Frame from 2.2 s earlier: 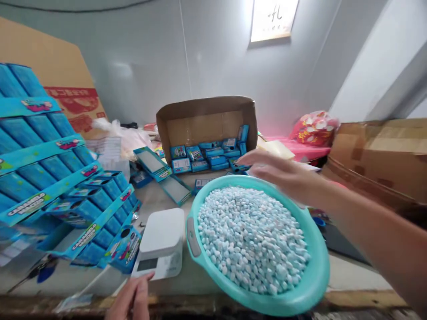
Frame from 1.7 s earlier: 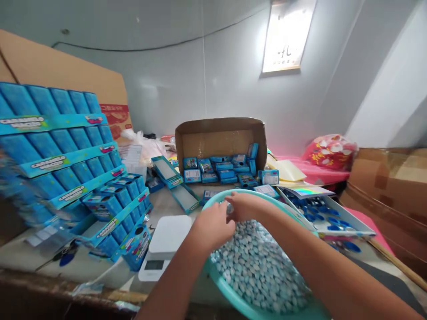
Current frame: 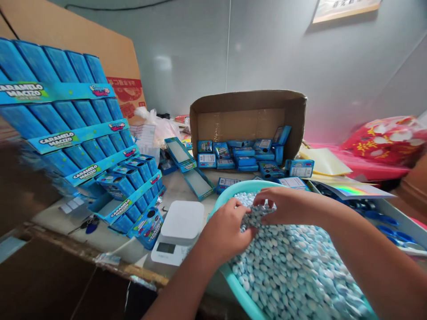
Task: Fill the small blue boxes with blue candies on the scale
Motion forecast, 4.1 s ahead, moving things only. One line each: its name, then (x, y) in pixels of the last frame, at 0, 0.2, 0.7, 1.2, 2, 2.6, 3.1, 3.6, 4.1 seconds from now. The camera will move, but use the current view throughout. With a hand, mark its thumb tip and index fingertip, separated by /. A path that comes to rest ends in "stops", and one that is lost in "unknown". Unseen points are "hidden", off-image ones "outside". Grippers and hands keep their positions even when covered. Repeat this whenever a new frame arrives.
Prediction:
small blue candy box: (149, 227) (149, 227) (149, 227) (149, 227) (144, 227) (146, 213) (182, 211) stops
handful of pale blue candies: hidden hidden hidden hidden hidden hidden hidden (242, 213) (249, 187)
left hand: (255, 229)/(254, 212) (253, 228)/(252, 206) (252, 225)/(254, 216) (252, 225)/(254, 218) (145, 226)/(135, 212) (143, 214)/(143, 213) (174, 204)/(169, 199) (170, 169)/(192, 176) (188, 176)/(206, 193)
right hand: (264, 219)/(254, 210) (269, 220)/(260, 212) (268, 216)/(262, 214) (258, 223)/(249, 205) (263, 220)/(253, 218) (253, 230)/(242, 211) (223, 251)/(236, 219) (236, 216)/(244, 221) (238, 172)/(241, 182)

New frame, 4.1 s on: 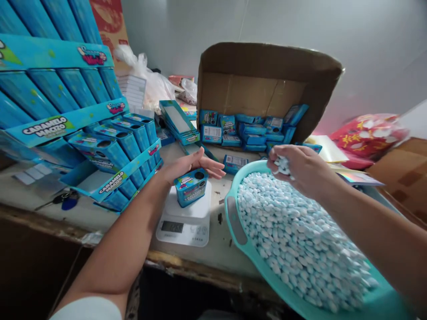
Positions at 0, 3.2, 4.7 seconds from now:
handful of pale blue candies: (283, 166) (195, 168) (186, 177)
left hand: (205, 146)/(223, 169) (185, 131)/(193, 160) unknown
right hand: (270, 148)/(273, 160) (189, 154)/(190, 165) (189, 144)/(181, 169)

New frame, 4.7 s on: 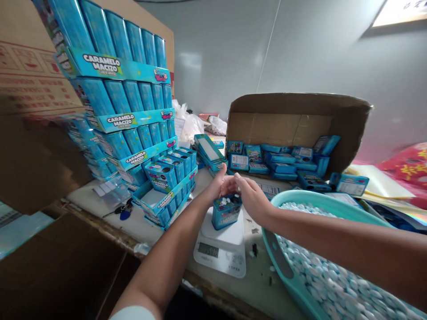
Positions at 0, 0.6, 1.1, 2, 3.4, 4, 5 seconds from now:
right hand: (233, 172)/(223, 192) (236, 192)/(228, 196) (243, 213)/(223, 210) (277, 195)/(262, 197) (323, 259)/(306, 233) (325, 249)/(311, 239) (326, 248)/(310, 232)

